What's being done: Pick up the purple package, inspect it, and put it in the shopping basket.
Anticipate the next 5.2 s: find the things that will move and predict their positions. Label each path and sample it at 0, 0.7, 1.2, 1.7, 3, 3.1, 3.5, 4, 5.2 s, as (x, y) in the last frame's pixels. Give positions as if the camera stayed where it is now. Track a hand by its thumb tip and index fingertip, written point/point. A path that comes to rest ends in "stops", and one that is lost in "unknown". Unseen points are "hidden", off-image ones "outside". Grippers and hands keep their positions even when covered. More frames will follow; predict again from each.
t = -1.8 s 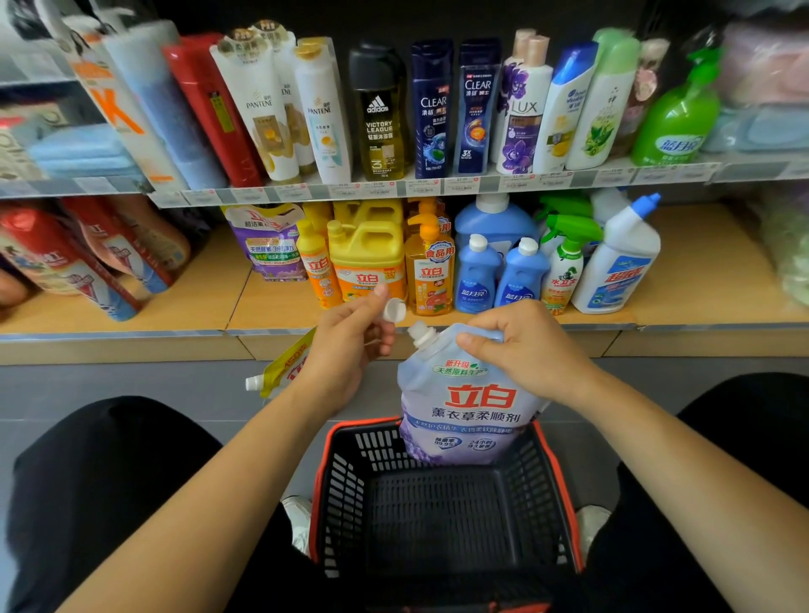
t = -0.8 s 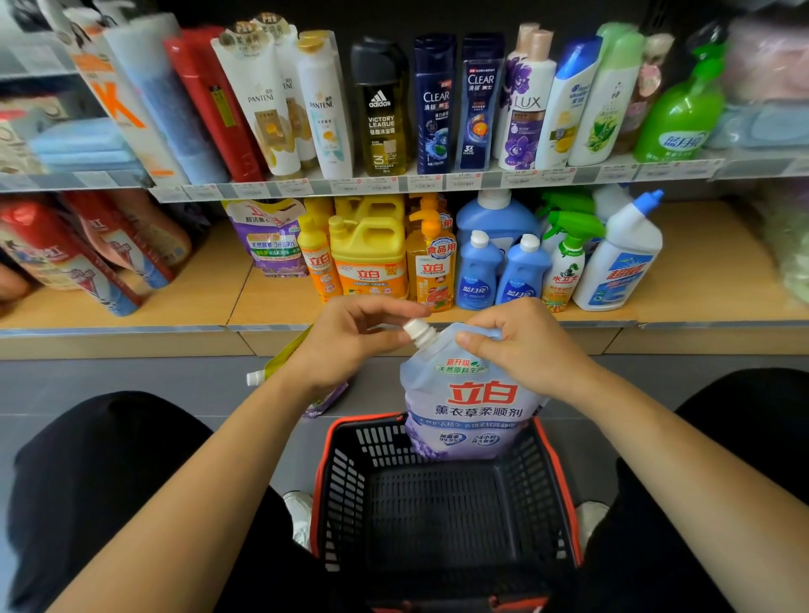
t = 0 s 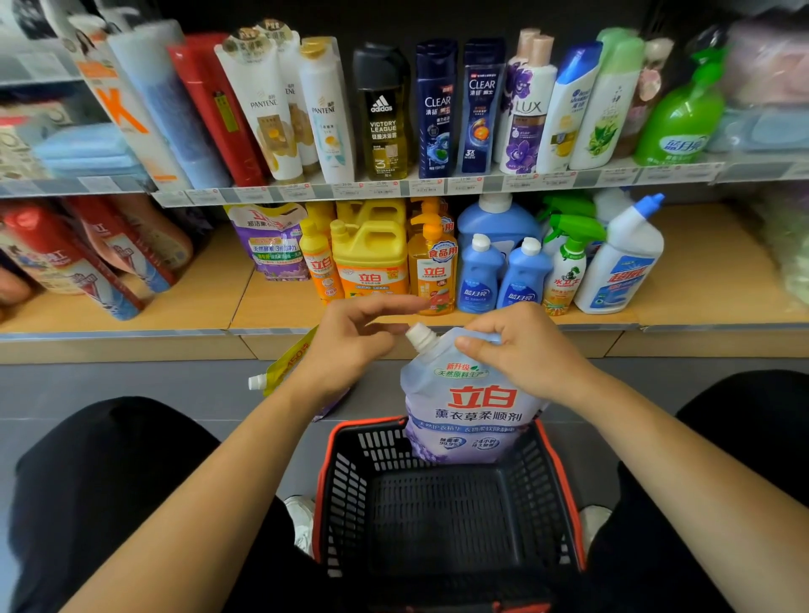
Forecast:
pale lavender fabric softener pouch: (470, 399) (472, 400) (470, 387) (496, 333) (442, 507) (443, 494) stops
small white screw cap: (418, 335) (418, 337) (432, 316) (502, 239) hidden hidden hidden (499, 463) (499, 463)
left hand: (394, 338)/(421, 309) (421, 334)/(423, 326) (430, 348)/(436, 333) (425, 377)/(421, 364) (373, 510)/(384, 507) (385, 502)/(393, 489) (369, 397)/(373, 399) (282, 299)/(284, 299) (261, 259)/(254, 275)
right hand: (456, 334)/(460, 347) (457, 336)/(481, 363) (471, 320)/(469, 334) (536, 260)/(527, 277) (483, 498)/(492, 489) (477, 496)/(483, 481) (436, 418)/(434, 416) (352, 334)/(359, 308) (362, 352)/(355, 321)

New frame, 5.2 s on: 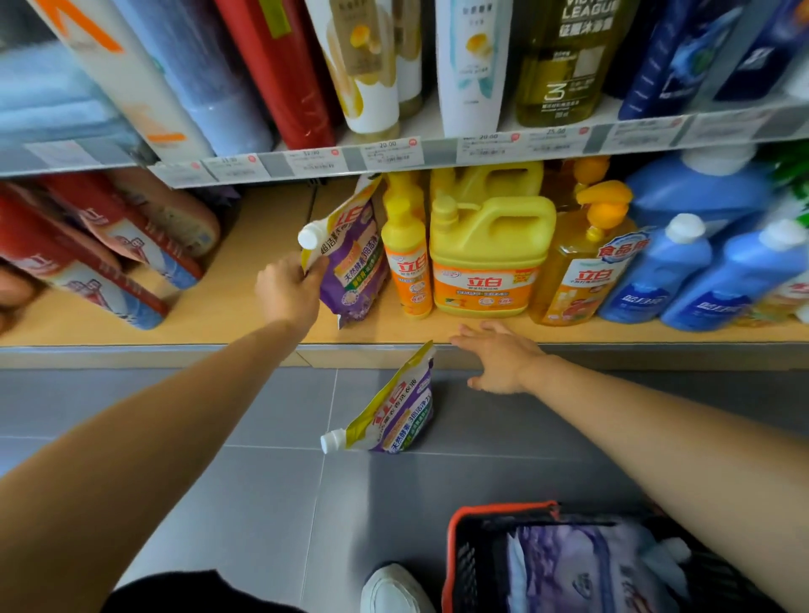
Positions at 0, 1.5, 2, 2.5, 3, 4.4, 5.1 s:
purple detergent pouch with yellow top: (350, 253) outside outside outside outside outside outside
left hand: (320, 255)/(312, 280) (803, 541)/(724, 516) outside outside (805, 494)/(806, 481) (738, 360)/(729, 378) outside
right hand: (466, 382)/(449, 333) outside outside outside outside outside outside

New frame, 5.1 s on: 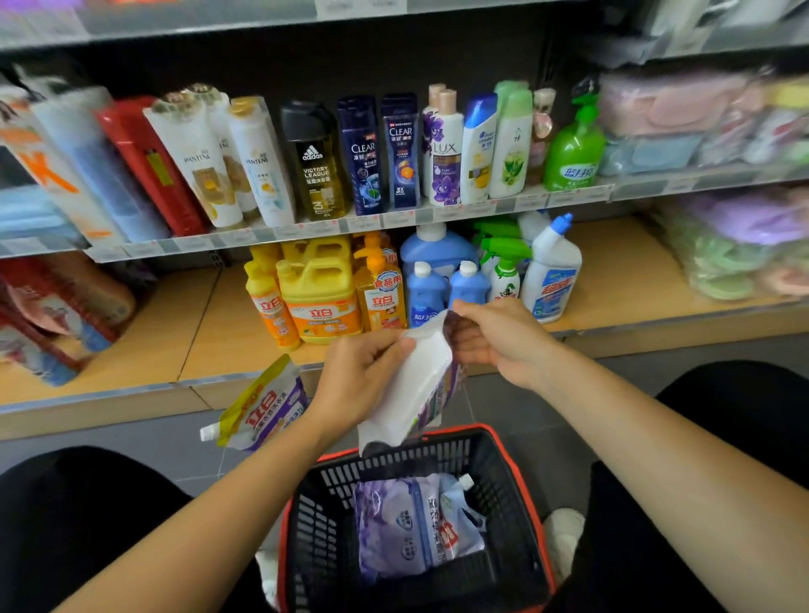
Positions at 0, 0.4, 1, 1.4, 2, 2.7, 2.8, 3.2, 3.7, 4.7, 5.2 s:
purple detergent pouch with yellow top: (413, 383) (408, 390) (395, 368) (391, 369) (361, 388) (304, 400) (307, 395) (376, 381) (389, 379) (245, 312) (146, 299)
left hand: (407, 337)/(403, 364) (398, 335)/(406, 356) (372, 322)/(382, 327) (368, 326)/(378, 330) (354, 335)/(365, 332) (270, 356)/(284, 351) (258, 367)/(273, 360) (278, 368)/(294, 346) (385, 357)/(383, 365) (200, 298)/(207, 323) (106, 299)/(114, 306)
right hand: (449, 307)/(444, 321) (417, 379)/(416, 359) (406, 431)/(405, 330) (396, 408)/(398, 324) (431, 352)/(429, 346) (402, 383)/(398, 378) (406, 369)/(405, 361) (393, 334)/(390, 334) (389, 343)/(382, 333) (327, 249)/(319, 254) (199, 252)/(205, 260)

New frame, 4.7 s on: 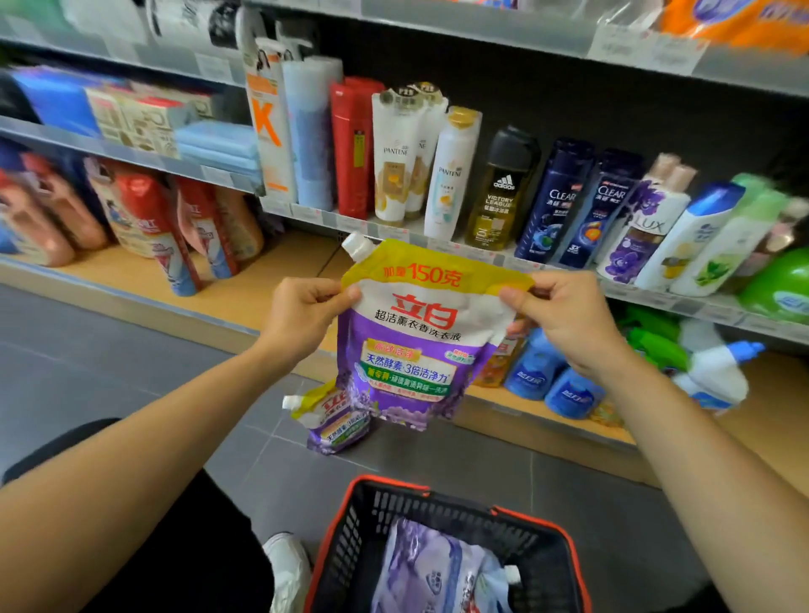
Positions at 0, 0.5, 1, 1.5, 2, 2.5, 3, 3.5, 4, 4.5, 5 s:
purple detergent pouch with yellow top: (417, 335) (306, 268) (305, 286) (318, 296) (333, 278) stops
purple detergent pouch with yellow top: (332, 417) (332, 417) (332, 417) (332, 417) (332, 417) (332, 417) (340, 406) (316, 302) (325, 300) (324, 303) (326, 292)
left hand: (357, 289)/(353, 315) (262, 248)/(266, 257) (285, 280)/(278, 274) (345, 324)/(292, 286) (349, 307)/(313, 269) (331, 392)/(324, 379) (295, 372)/(296, 364) (268, 243)/(268, 234) (272, 262)/(264, 239) (345, 331)/(292, 299) (342, 316)/(290, 283)
right hand: (500, 291)/(495, 296) (359, 238)/(361, 247) (346, 267)/(345, 266) (385, 312)/(379, 263) (392, 310)/(379, 265) (367, 343)/(355, 319) (381, 376)/(384, 380) (353, 262)/(351, 264) (355, 271)/(352, 268) (384, 302)/(380, 268) (385, 311)/(377, 273)

